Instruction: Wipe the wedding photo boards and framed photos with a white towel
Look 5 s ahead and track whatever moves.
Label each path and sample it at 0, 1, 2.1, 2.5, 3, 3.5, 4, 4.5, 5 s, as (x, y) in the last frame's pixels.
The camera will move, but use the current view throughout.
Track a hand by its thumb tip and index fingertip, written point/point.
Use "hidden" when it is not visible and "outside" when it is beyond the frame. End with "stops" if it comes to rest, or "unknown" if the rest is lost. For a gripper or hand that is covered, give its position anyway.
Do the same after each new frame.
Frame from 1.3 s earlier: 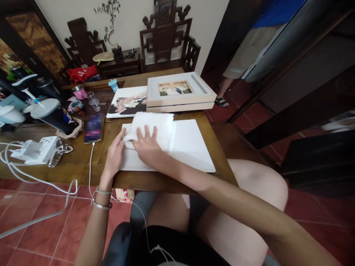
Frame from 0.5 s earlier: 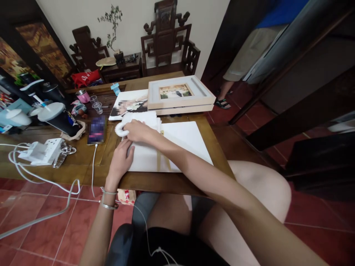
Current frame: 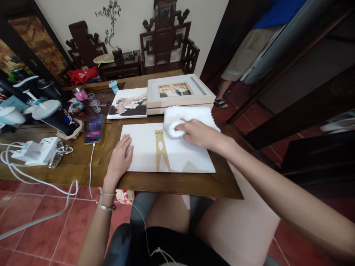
white towel: (189, 122) (199, 145) (207, 171) (184, 118) (210, 169) (171, 141) (166, 129) (170, 165) (156, 141)
right hand: (187, 135)/(173, 134) (208, 162)/(188, 167) (223, 197)/(202, 202) (193, 131)/(181, 135) (225, 195)/(205, 201) (173, 165)/(160, 164) (167, 149)/(153, 147) (161, 191)/(153, 187) (143, 154)/(139, 151)

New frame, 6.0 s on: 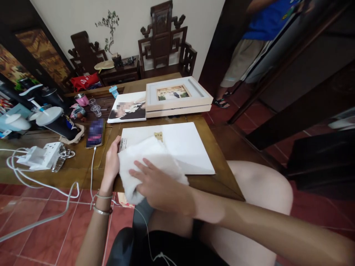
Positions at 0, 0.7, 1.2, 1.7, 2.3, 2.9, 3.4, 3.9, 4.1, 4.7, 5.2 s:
white towel: (149, 166) (145, 125) (200, 148) (182, 122) (199, 159) (197, 147) (187, 128) (201, 165) (187, 134) (198, 157) (194, 145)
left hand: (114, 142)/(120, 137) (132, 150)/(134, 142) stops
right hand: (141, 189)/(138, 189) (137, 134)/(133, 137) (205, 168)/(187, 169) (188, 132)/(173, 131) (217, 177)/(199, 185) (202, 171)/(185, 173) (194, 144)/(177, 147) (220, 189)/(203, 198) (199, 148)/(184, 154) (211, 180)/(196, 186) (198, 162)/(181, 163)

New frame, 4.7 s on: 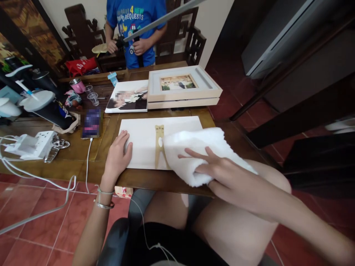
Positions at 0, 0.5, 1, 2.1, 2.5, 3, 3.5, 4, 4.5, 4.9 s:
white towel: (202, 154) (198, 140) (194, 126) (206, 168) (192, 122) (200, 146) (201, 148) (195, 123) (205, 163) (192, 120)
right hand: (214, 178)/(198, 184) (201, 158)/(183, 158) (195, 146)/(179, 146) (222, 193)/(197, 195) (186, 138)/(173, 136) (208, 165)/(188, 169) (205, 172)/(185, 171) (195, 140)/(179, 140) (216, 187)/(195, 189) (192, 135)/(177, 135)

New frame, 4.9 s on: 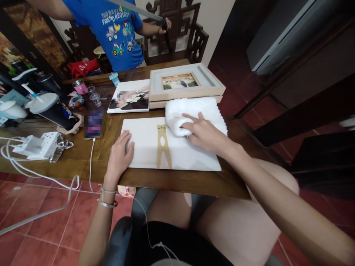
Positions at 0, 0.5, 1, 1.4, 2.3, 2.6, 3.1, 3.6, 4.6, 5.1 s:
white towel: (194, 118) (198, 142) (182, 161) (175, 120) (166, 143) (165, 156) (168, 157) (216, 135) (210, 158) (204, 140)
right hand: (194, 134)/(179, 134) (210, 161)/(188, 164) (182, 185)/(165, 184) (175, 138)/(160, 135) (156, 164)/(147, 162) (173, 177)/(156, 178) (168, 181)/(152, 178) (220, 163)/(207, 167) (216, 184)/(211, 194) (202, 162)/(194, 167)

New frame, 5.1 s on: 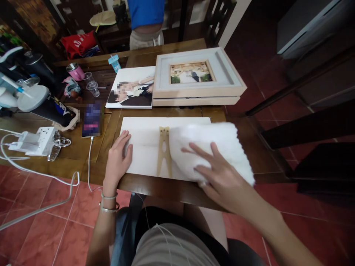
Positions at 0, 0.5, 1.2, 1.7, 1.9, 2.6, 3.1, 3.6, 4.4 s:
white towel: (211, 151) (205, 133) (207, 142) (215, 187) (206, 152) (162, 134) (186, 167) (212, 151) (152, 142)
large dark wedding photo board with white back and stand: (168, 148) (168, 148) (168, 148) (168, 148) (168, 148) (168, 148) (168, 148) (164, 148) (84, 167)
right hand: (204, 175)/(195, 180) (198, 152)/(194, 158) (208, 163)/(211, 172) (225, 218)/(208, 221) (210, 177)/(207, 184) (160, 160)/(146, 155) (194, 193)/(176, 196) (207, 177)/(207, 188) (165, 183)/(145, 188)

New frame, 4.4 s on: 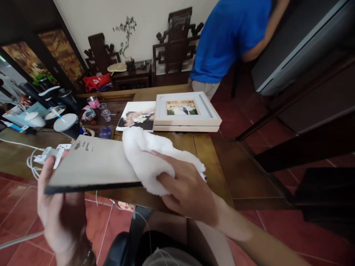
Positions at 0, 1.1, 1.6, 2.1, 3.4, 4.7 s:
white towel: (155, 159) (210, 169) (197, 183) stops
large dark wedding photo board with white back and stand: (119, 164) hidden hidden hidden (129, 131) hidden
right hand: (164, 181)/(150, 186) (205, 189)/(206, 199) (147, 135)/(148, 136) (139, 128)/(138, 127) (139, 128)/(134, 123) (204, 116)/(206, 115)

